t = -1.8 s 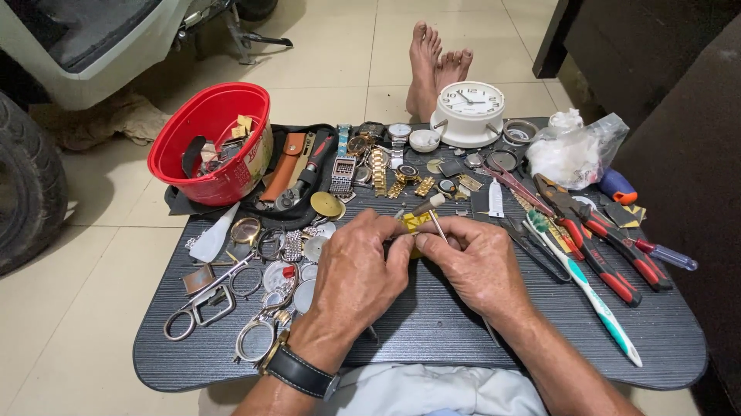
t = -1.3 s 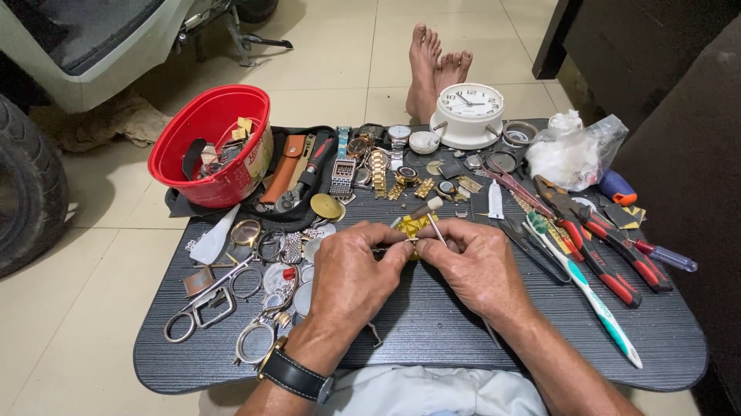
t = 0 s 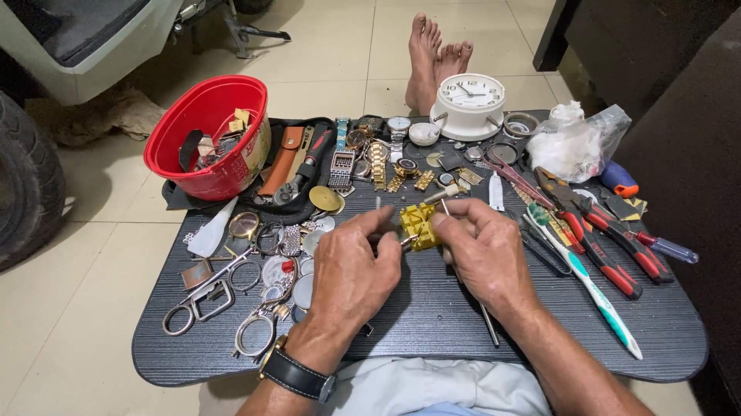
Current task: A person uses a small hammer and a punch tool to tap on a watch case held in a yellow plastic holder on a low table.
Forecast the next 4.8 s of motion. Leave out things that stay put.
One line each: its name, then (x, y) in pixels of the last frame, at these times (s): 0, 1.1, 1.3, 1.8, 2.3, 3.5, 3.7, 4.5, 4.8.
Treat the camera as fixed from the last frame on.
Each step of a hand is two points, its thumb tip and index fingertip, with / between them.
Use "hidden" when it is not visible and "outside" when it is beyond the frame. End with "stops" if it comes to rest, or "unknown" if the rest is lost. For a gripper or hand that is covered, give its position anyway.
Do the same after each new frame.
thin metal punch: (377, 205) (398, 182) (398, 190) (396, 209) (384, 199) (394, 209) (393, 208) (396, 208) (404, 207)
left hand: (386, 240)/(394, 211) (394, 192)/(390, 188) (391, 189)/(395, 208) (381, 188)/(392, 206) (388, 202)/(391, 196) (396, 219)/(405, 216) (397, 218)/(406, 216) (400, 219)/(405, 215) (404, 216)/(409, 210)
right hand: (435, 220)/(434, 213) (422, 234)/(431, 218) (423, 235)/(431, 218) (423, 236)/(431, 219) (431, 226)/(437, 215) stops

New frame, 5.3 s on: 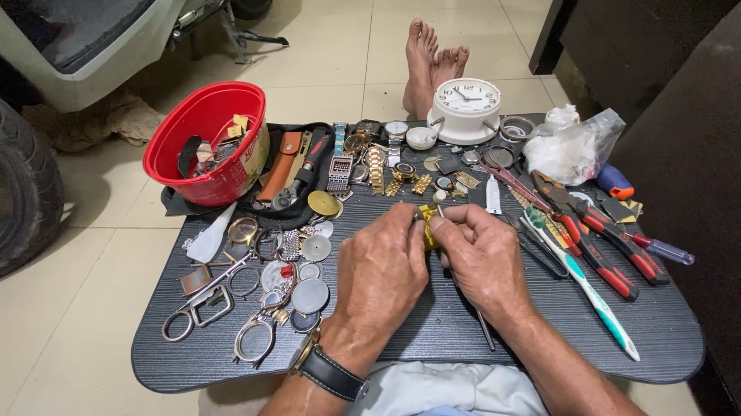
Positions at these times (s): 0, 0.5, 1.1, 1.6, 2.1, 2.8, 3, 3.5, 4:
small metal hammer: (441, 211) (442, 212) (453, 207) (464, 186) (465, 177) (468, 177) (451, 195) (448, 214) (469, 229)
left hand: (415, 223)/(418, 218) (421, 226)/(422, 231) (421, 233)/(420, 231) (421, 233)/(420, 226) (422, 234)/(419, 231) (422, 234)/(425, 224) (423, 237)/(427, 229) (423, 240)/(432, 229) (412, 233)/(420, 226)
right hand: (429, 223)/(428, 220) (432, 226)/(430, 220) (460, 226)/(455, 212) (474, 208)/(468, 189) (476, 202)/(470, 185) (474, 198)/(475, 177) (465, 220)/(452, 210) (456, 236)/(454, 221) (448, 243)/(459, 229)

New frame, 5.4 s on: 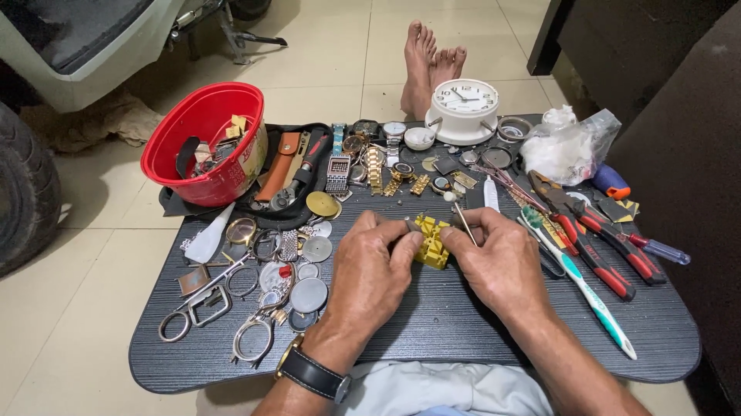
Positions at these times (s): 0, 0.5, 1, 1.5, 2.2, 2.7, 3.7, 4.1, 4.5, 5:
thin metal punch: (410, 225) (401, 224) (383, 215) hidden hidden hidden hidden hidden hidden (391, 208)
silver watch with metal link band: hidden hidden (389, 287) (405, 256) (401, 238) (379, 321) (386, 311) (387, 311) (376, 324) (372, 322)
left hand: (408, 238)/(416, 237) (404, 241)/(409, 239) (390, 230)/(401, 231) (414, 258)/(400, 236) (390, 238)/(401, 234) (383, 238)/(394, 235) (395, 239)/(405, 238) (397, 241)/(409, 238) (390, 232)/(407, 219) (399, 213)/(397, 208)
right hand: (447, 237)/(454, 225) (440, 237)/(445, 226) (439, 234)/(446, 224) (441, 234)/(450, 225) (440, 236)/(446, 224) (440, 235)/(447, 224) (437, 231)/(448, 224) (423, 240)/(451, 227) stops

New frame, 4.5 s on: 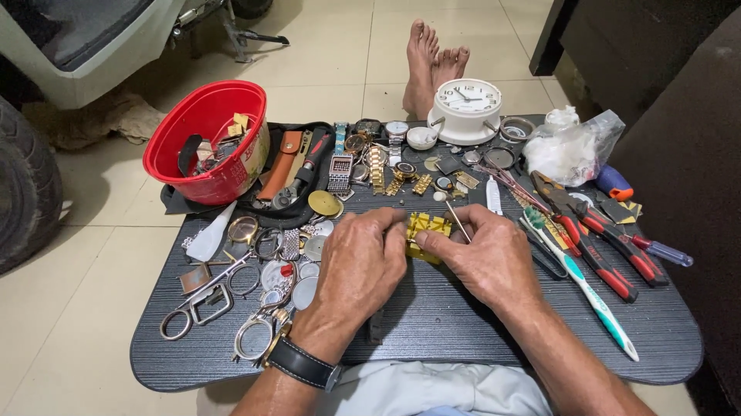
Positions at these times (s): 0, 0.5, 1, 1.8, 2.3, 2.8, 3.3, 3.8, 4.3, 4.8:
yellow plastic holder block: (427, 236) (426, 236) (424, 236) (425, 238) (426, 236) (426, 236) (433, 232) (438, 230) (443, 232) (445, 254)
small metal hammer: (459, 222) (459, 222) (461, 223) (461, 224) (462, 222) (462, 222) (463, 215) (475, 204) (469, 214) (461, 218)
silver watch with metal link band: (376, 324) (372, 322) (370, 324) (365, 320) (389, 237) (392, 234) (403, 244) (398, 235) (429, 242) (430, 242)
left hand: (391, 232)/(408, 219) (400, 212)/(398, 208) (404, 213)/(400, 214) (392, 244)/(382, 241) (385, 243)/(389, 231) (382, 242)/(388, 216) (401, 254)/(405, 222) (410, 243)/(423, 208) (431, 255)/(447, 212) (432, 256)/(447, 211)
right hand: (423, 239)/(451, 225) (421, 240)/(451, 226) (428, 236)/(451, 226) (426, 241)/(452, 226) (428, 239)/(452, 225) (431, 238)/(453, 224) (442, 233)/(456, 214) (447, 220)/(455, 221) (446, 233)/(446, 235) (441, 235)/(430, 234)

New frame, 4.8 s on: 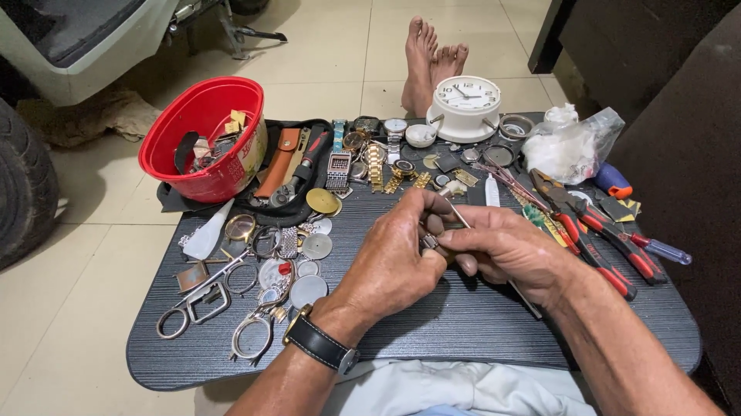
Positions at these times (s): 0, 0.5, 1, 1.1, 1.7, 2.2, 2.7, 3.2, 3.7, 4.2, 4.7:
small metal hammer: (461, 216) (469, 213) (475, 221) (476, 223) (482, 218) (477, 216) (478, 219) stops
silver watch with metal link band: (430, 240) (418, 236) (414, 234) (412, 232) hidden hidden hidden hidden hidden (438, 252) (425, 255)
left hand: (431, 254)/(447, 209) (415, 243)/(433, 211) (398, 238)/(410, 234) (398, 237)/(409, 234) (422, 254)/(430, 251) (419, 249)/(434, 248) (413, 245)/(428, 247) (406, 244)/(419, 243) (416, 249)/(428, 251) (423, 250)/(431, 256) (403, 253)/(424, 254)
right hand: (440, 233)/(430, 232) (433, 231)/(437, 230) (425, 245)/(447, 230) (432, 253)/(456, 231) (457, 239)/(469, 222) (450, 235)/(464, 220) (448, 239)/(462, 221) (449, 238)/(465, 221) (448, 240)/(461, 222) (444, 248)/(458, 227) (438, 253)/(456, 228)

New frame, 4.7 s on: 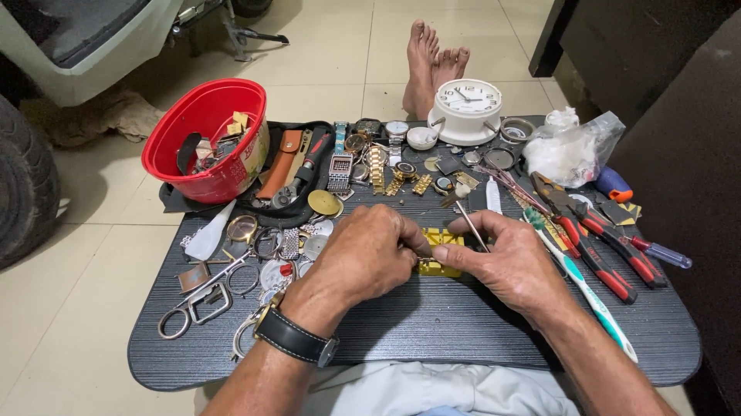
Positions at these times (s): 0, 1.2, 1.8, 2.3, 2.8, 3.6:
silver watch with metal link band: (424, 259) (419, 259) hidden hidden (415, 258) (336, 241)
left hand: (402, 257)/(423, 258) (396, 261)/(427, 260) (396, 263)/(426, 263) (398, 264)/(426, 260) (402, 230)/(397, 180) (420, 229)/(410, 230)

